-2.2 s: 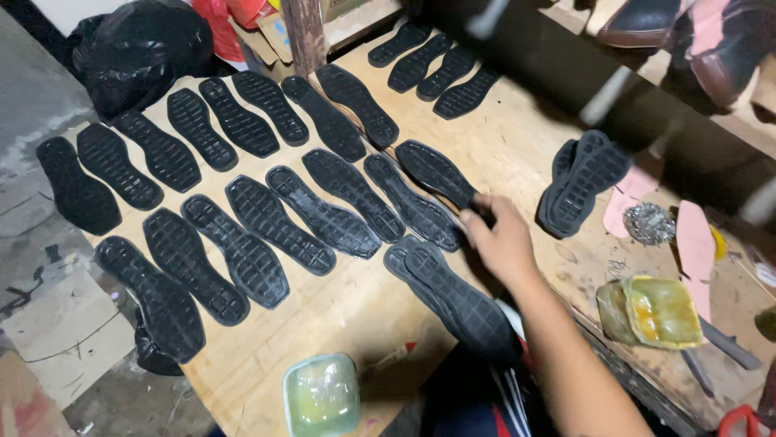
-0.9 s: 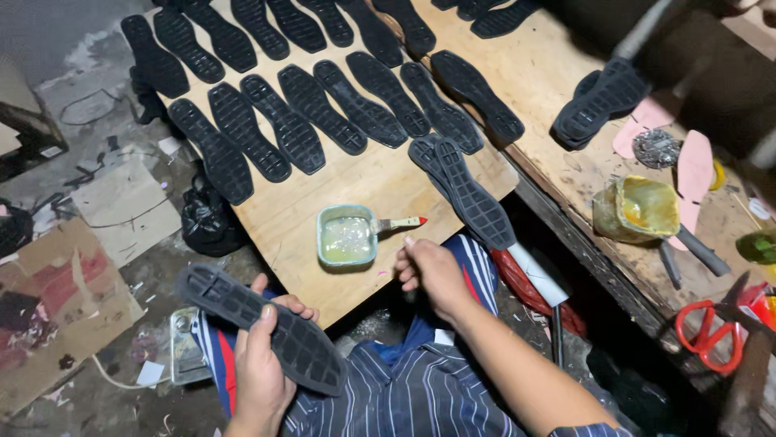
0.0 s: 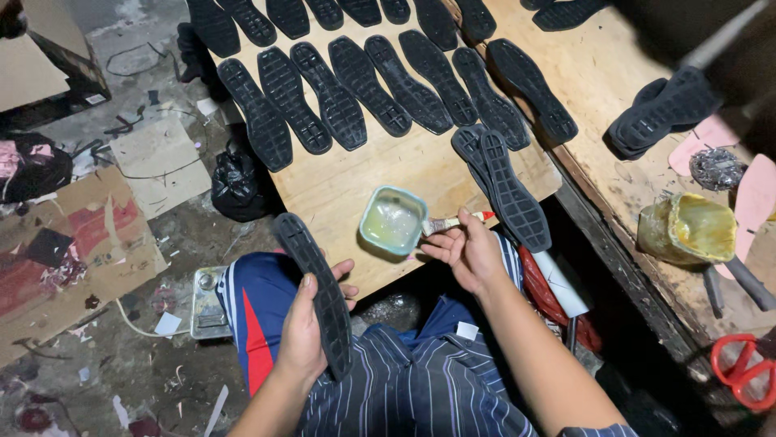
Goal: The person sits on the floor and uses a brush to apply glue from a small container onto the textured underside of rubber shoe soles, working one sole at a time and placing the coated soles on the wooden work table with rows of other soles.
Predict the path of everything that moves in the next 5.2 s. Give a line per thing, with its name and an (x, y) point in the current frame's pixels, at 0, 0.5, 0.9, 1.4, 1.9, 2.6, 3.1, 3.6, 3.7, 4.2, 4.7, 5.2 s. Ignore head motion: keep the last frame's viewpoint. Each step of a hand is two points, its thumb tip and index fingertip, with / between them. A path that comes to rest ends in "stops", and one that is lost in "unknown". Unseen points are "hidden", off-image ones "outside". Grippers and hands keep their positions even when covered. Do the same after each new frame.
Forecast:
black rubber shoe sole: (320, 295) (332, 279) (336, 278) (336, 272) (303, 274) (351, 248) (356, 254) (347, 253) (351, 246) (343, 235) (329, 227) (323, 227)
red-tipped glue brush: (456, 222) (453, 255) (410, 216) (388, 218) (434, 243) (431, 247) (436, 251) (417, 320) (425, 306) (398, 351) (428, 334) (417, 310)
small pale green glue container: (393, 221) (383, 222) (376, 225) stops
left hand: (307, 275)/(327, 253) (315, 257)/(353, 245) (323, 258)/(348, 244) (319, 252)/(357, 242) (269, 253)/(303, 219) (315, 238)/(335, 191) (325, 238)/(351, 192) (316, 233)/(345, 201) (320, 235)/(350, 203) (306, 222)/(355, 196) (295, 212)/(340, 179) (280, 215)/(333, 177)
right hand: (462, 211)/(439, 218) (460, 233)/(438, 243) (404, 224)/(403, 211) (384, 231)/(381, 219) (423, 249)/(428, 234) (420, 254)/(417, 239) (420, 265)/(416, 253) (400, 324)/(397, 309) (404, 316)/(400, 300) (385, 366)/(376, 349) (394, 350)/(390, 338) (395, 329)/(389, 311)

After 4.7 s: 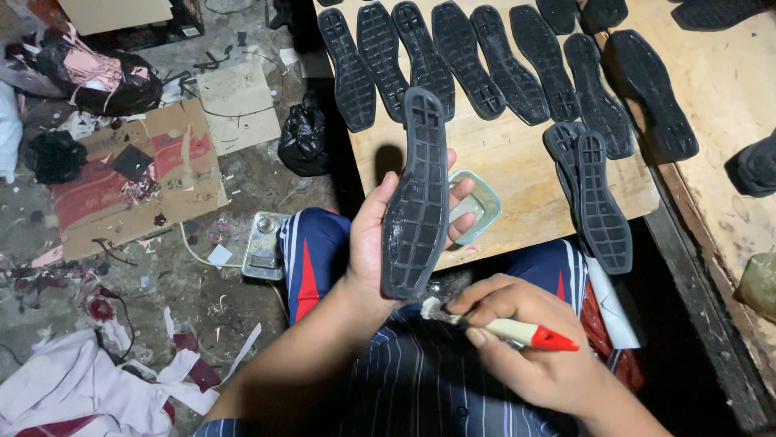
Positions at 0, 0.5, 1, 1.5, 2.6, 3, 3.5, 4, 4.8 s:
black rubber shoe sole: (418, 197) (415, 195) (398, 190) (372, 242) (379, 246) (403, 252) (404, 232) stops
red-tipped glue brush: (500, 328) (494, 301) (475, 326) (479, 204) (536, 257) (506, 278) (490, 318) (475, 337) (470, 323)
left hand: (390, 174)/(441, 149) (379, 174)/(436, 145) (367, 176)/(416, 145) (353, 225)/(383, 179) (349, 222)/(403, 182) (354, 211)/(435, 182) (343, 185)/(428, 158) stops
right hand: (469, 336)/(470, 323) (475, 315)/(475, 295) (460, 322)/(463, 304) (475, 212)/(482, 201) (526, 261)/(522, 250) (493, 286)/(497, 271) (471, 324)/(472, 308) (457, 330)/(464, 316) (450, 327)/(459, 312)

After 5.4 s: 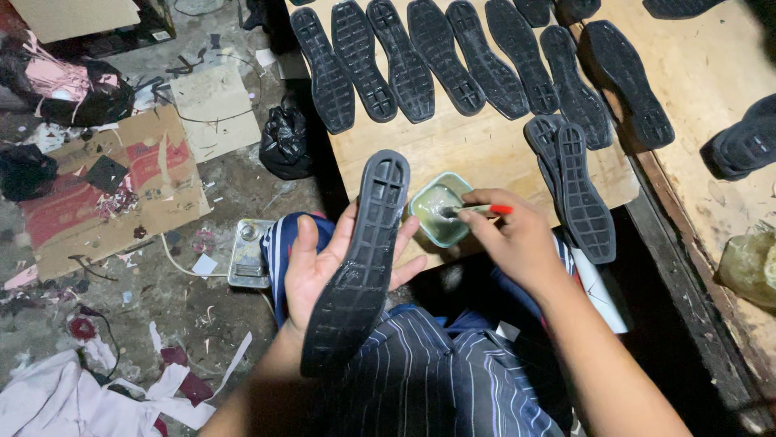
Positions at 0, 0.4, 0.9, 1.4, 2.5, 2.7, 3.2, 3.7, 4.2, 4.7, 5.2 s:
black rubber shoe sole: (361, 265) (349, 268) (349, 274) (388, 290) (385, 307) (381, 308) (385, 303) (383, 293) (388, 274) (391, 282) (393, 292)
red-tipped glue brush: (477, 210) (448, 215) (497, 237) (525, 254) (517, 259) (523, 268) (489, 277) (508, 265) (437, 316) (466, 278) (502, 230)
left hand: (301, 219)/(373, 195) (297, 222)/(364, 200) (308, 220)/(373, 195) (377, 239)/(416, 204) (388, 265)/(428, 230) (388, 265)/(428, 233) (385, 262)/(426, 228) (385, 252)/(425, 214) (387, 228)/(421, 199) (388, 234)/(425, 208) (389, 247)/(424, 210)
right hand: (471, 215)/(471, 201) (443, 224)/(444, 212) (490, 244)/(492, 228) (509, 269)/(513, 250) (500, 267)/(506, 250) (503, 269)/(508, 254) (476, 291)/(480, 273) (490, 265)/(496, 249) (428, 313)/(431, 296) (447, 287)/(450, 269) (492, 233)/(501, 218)

